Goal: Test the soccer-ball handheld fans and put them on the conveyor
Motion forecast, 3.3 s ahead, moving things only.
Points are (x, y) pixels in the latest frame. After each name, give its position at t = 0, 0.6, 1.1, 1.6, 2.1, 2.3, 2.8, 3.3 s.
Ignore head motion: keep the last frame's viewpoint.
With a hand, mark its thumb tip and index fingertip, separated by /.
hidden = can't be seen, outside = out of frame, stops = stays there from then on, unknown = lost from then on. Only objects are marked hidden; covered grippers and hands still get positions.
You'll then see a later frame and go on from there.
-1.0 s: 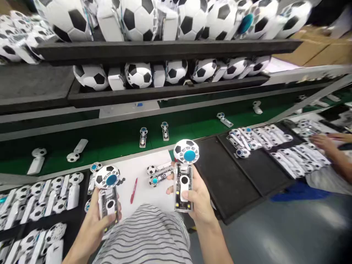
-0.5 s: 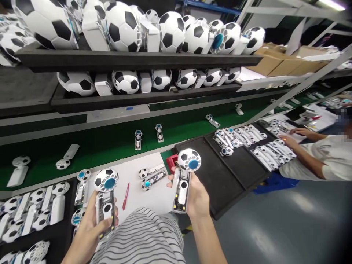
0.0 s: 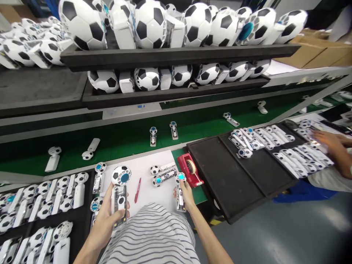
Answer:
soccer-ball handheld fan: (120, 194) (120, 188) (122, 187) (124, 186) (121, 204) (115, 209) (109, 214) (117, 210)
soccer-ball handheld fan: (174, 130) (174, 130) (184, 118) (187, 114) hidden hidden hidden hidden
left hand: (127, 205)/(116, 180) (126, 191)/(119, 182) unknown
right hand: (179, 179)/(177, 181) (182, 177)/(183, 178) (177, 126)/(179, 127) (181, 150)/(176, 152) (163, 197)/(155, 180) (152, 205)/(152, 176) (144, 208)/(147, 175) (150, 204)/(154, 171)

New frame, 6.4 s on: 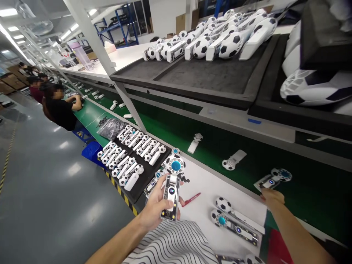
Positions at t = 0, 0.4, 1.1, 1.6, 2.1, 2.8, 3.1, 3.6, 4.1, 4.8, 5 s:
soccer-ball handheld fan: (173, 188) (176, 185) (158, 185) (154, 198) (141, 174) (139, 183) (139, 186) stops
soccer-ball handheld fan: (234, 160) (234, 160) (239, 176) hidden (208, 254) (234, 249) (242, 246) outside outside hidden hidden
soccer-ball handheld fan: (195, 143) (195, 143) (195, 143) (195, 143) (195, 143) (195, 143) (195, 143) (263, 161) hidden (232, 259) (232, 247)
left hand: (176, 203)/(172, 175) (181, 200)/(175, 174) (160, 197)/(157, 173) (152, 191)/(159, 182) (144, 182)/(145, 175) (149, 186)/(156, 186) (219, 167)/(216, 160) (229, 163)/(225, 159) (218, 192)/(221, 183) outside/(217, 214) outside/(225, 227)

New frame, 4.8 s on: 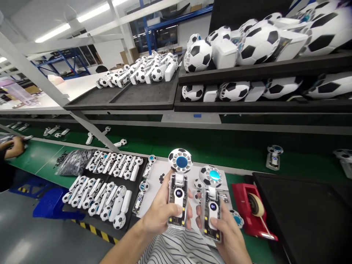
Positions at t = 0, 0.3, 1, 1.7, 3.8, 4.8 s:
soccer-ball handheld fan: (211, 203) (217, 196) (224, 198) (237, 190) (229, 148) (229, 148)
soccer-ball handheld fan: (179, 188) (183, 186) (187, 193) (184, 192) hidden (183, 148)
soccer-ball handheld fan: (140, 197) (140, 197) (140, 197) (140, 197) hidden (152, 193)
red pen: (177, 195) (177, 195) (177, 195) (177, 195) (177, 195) (189, 198)
left hand: (186, 209)/(180, 181) (192, 208)/(185, 185) (197, 215)/(195, 194) (195, 197)/(191, 188) unknown
right hand: (210, 211)/(207, 193) (214, 206)/(211, 185) (222, 211)/(218, 183) (222, 199)/(226, 181) (183, 172)/(183, 172) (184, 193)/(186, 197)

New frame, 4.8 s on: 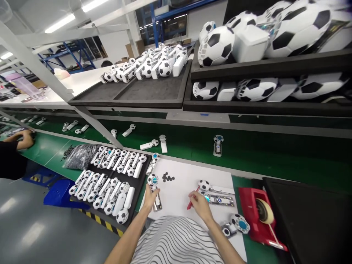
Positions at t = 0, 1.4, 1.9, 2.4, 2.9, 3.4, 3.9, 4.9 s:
soccer-ball handheld fan: (155, 192) (160, 191) (168, 200) (176, 209) (189, 241) (189, 241) (192, 242) (192, 242)
red pen: (193, 199) (202, 207) (207, 210) (251, 237) (234, 253) (228, 261) outside outside
left hand: (159, 186)/(157, 184) (176, 185)/(166, 183) unknown
right hand: (187, 194)/(189, 198) (204, 201)/(202, 204) (206, 203)/(203, 206) (240, 220)/(234, 226) (199, 217)/(206, 217) (196, 222)/(203, 237) (197, 220)/(211, 247) (200, 220)/(211, 247)

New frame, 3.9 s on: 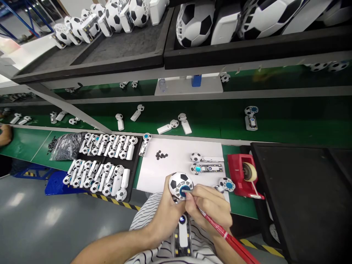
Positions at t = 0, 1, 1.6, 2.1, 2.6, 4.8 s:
soccer-ball handheld fan: (182, 213) (182, 214) (181, 213) (181, 213) (181, 201) (182, 199)
red pen: (221, 230) (224, 231) (223, 230) (246, 232) (207, 192) hidden
left hand: (191, 188)/(185, 179) (195, 194)/(185, 180) (194, 194)/(184, 181) (193, 203)/(182, 187) (184, 221)/(181, 186) (183, 180)/(192, 197)
right hand: (187, 193)/(201, 215) (190, 193)/(201, 216) (188, 193)/(201, 216) (205, 190)/(215, 208) (196, 177)/(195, 175) unknown

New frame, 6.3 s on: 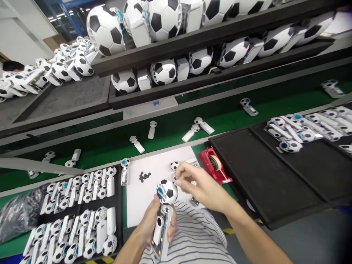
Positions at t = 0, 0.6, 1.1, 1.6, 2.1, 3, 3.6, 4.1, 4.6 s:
soccer-ball handheld fan: (163, 216) (173, 218) (169, 223) outside outside (166, 214) (165, 208) (162, 196) (135, 145)
left hand: (157, 191)/(173, 224) (162, 188)/(178, 184) (157, 183)/(168, 163) (183, 236)/(211, 214) (178, 233)/(195, 232) (166, 170)/(178, 174) (163, 192)/(167, 186) (170, 200)/(166, 190) (141, 141)/(140, 142)
right hand: (177, 181)/(178, 180) (162, 179)/(163, 168) (178, 199)/(174, 165) unknown

